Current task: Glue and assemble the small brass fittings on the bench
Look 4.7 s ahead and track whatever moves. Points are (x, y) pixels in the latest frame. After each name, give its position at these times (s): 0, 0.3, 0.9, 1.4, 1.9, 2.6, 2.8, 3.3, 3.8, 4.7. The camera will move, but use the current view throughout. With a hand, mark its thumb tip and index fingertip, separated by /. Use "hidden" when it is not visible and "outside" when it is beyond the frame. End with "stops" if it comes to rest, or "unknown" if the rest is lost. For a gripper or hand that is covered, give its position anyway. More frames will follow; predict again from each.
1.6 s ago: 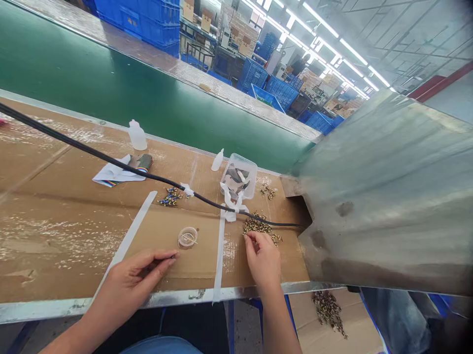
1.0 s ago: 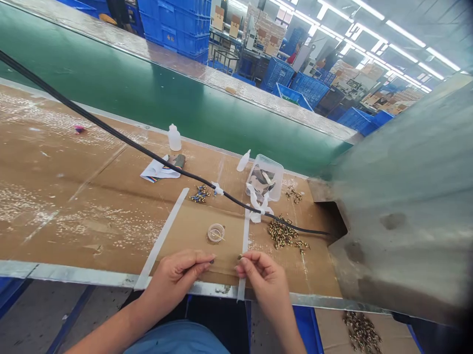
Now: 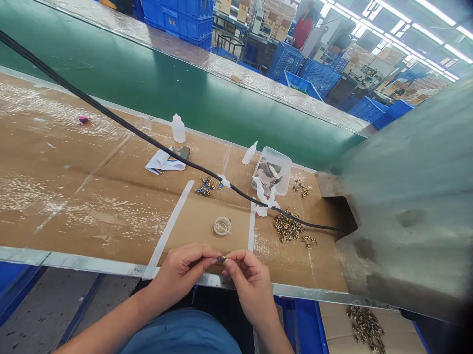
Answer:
left hand: (213, 259)/(221, 259) (212, 259)/(221, 259) (210, 262)/(220, 264) (213, 263)/(219, 269) (213, 264)/(218, 272) (214, 259)/(218, 266) (213, 262)/(218, 268) (213, 263)/(217, 271) stops
right hand: (227, 260)/(225, 264) (226, 262)/(223, 265) (228, 263)/(224, 271) (225, 266)/(223, 274) (225, 269)/(222, 276) (227, 265)/(222, 272) (226, 266)/(223, 273) stops

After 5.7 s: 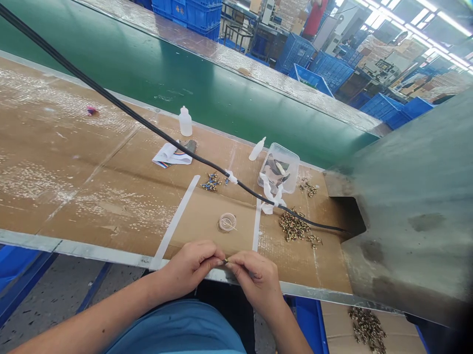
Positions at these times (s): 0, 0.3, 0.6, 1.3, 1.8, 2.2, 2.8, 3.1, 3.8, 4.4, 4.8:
small blue and brass fitting: hidden hidden hidden hidden (226, 260) (225, 259) (224, 260) (226, 261) (228, 262) (220, 308) outside
small brass fitting: (225, 262) (225, 261) (226, 262) (226, 261) (228, 260) (227, 263) (226, 264) (228, 261) (233, 264) (223, 305) outside
left hand: (219, 259)/(222, 266) (218, 259)/(222, 267) (218, 258)/(222, 266) (219, 259)/(223, 266) (219, 259)/(223, 265) (220, 260)/(226, 262) (220, 261)/(226, 264) (220, 260)/(226, 262) (221, 263)/(227, 262) (215, 312)/(218, 311) outside
right hand: (231, 264)/(226, 269) (232, 264)/(226, 268) (231, 265)/(226, 269) (231, 265)/(226, 268) (233, 264)/(227, 267) (235, 270)/(228, 267) (234, 272)/(226, 268) (234, 267)/(230, 264) (239, 281)/(236, 267) (230, 310)/(224, 306) outside

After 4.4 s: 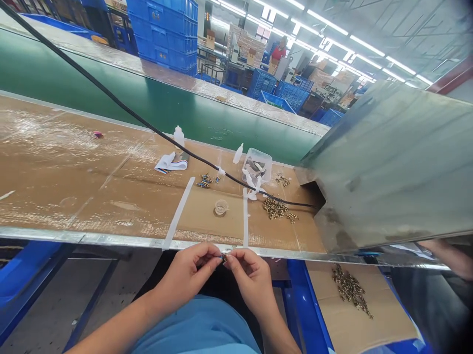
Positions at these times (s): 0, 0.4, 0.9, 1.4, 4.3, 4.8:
small blue and brass fitting: (222, 259) (219, 290) (224, 280) (225, 262) hidden hidden
small brass fitting: (225, 258) (222, 288) (227, 277) (228, 260) hidden hidden
left hand: (219, 260)/(222, 262) (211, 293)/(219, 299) (222, 281)/(224, 288) (227, 259)/(222, 272) (204, 208)/(205, 205) (204, 209)/(205, 205)
right hand: (230, 258)/(226, 260) (227, 288)/(223, 293) (230, 276)/(226, 281) (229, 260)/(226, 264) unknown

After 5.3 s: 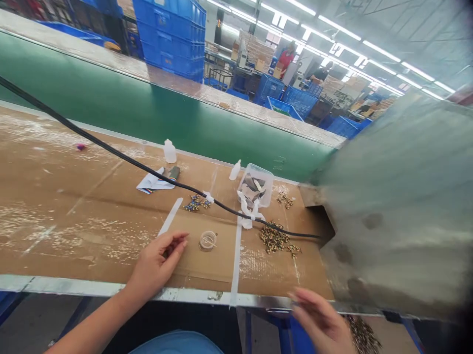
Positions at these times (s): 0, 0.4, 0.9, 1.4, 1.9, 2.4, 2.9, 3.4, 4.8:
small blue and brass fitting: hidden (202, 273) (198, 267) (195, 262) (197, 251) (197, 251) (196, 253) (195, 254) (199, 254)
wooden toothpick: (210, 242) (210, 242) (210, 242) (210, 242) (212, 241) (211, 248) (205, 250) (198, 258) (211, 242)
left hand: (185, 246)/(187, 237) (186, 276)/(191, 269) (193, 277)/(203, 271) (193, 265)/(195, 264) (194, 255)/(197, 253) (194, 255)/(197, 253) (194, 257)/(198, 255) (192, 258)/(196, 255) (199, 262)/(199, 256)
right hand: (296, 309)/(297, 296) (203, 279)/(207, 269) (198, 275)/(203, 270) (221, 256)/(221, 247) (219, 246)/(215, 247) (227, 249)/(224, 254) (218, 251)/(215, 255) (210, 265)/(203, 268) (269, 254)/(268, 254)

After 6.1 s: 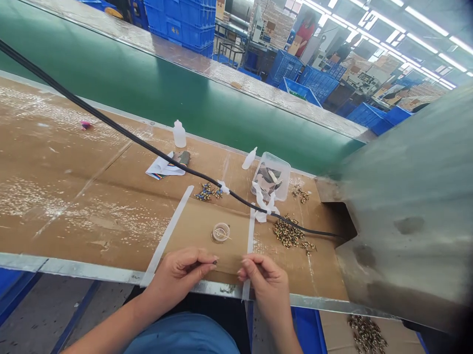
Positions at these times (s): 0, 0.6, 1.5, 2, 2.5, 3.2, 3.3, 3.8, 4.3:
small blue and brass fitting: (215, 263) (217, 265) (219, 268) (217, 275) stops
small brass fitting: (242, 262) (222, 267) stops
left hand: (212, 264)/(218, 266) (212, 266)/(218, 270) (211, 270)/(220, 272) (210, 274)/(220, 276) (211, 270)/(215, 279) stops
right hand: (248, 260)/(243, 261) (224, 269)/(225, 271) (224, 271)/(222, 275) stops

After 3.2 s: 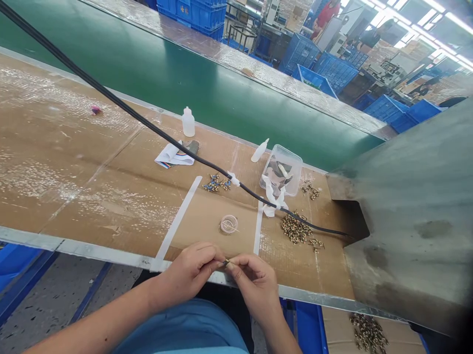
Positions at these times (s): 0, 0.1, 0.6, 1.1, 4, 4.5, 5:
left hand: (218, 261)/(223, 268) (218, 261)/(223, 268) (219, 260)/(224, 268) (218, 260)/(223, 269) (206, 194)/(211, 188) unknown

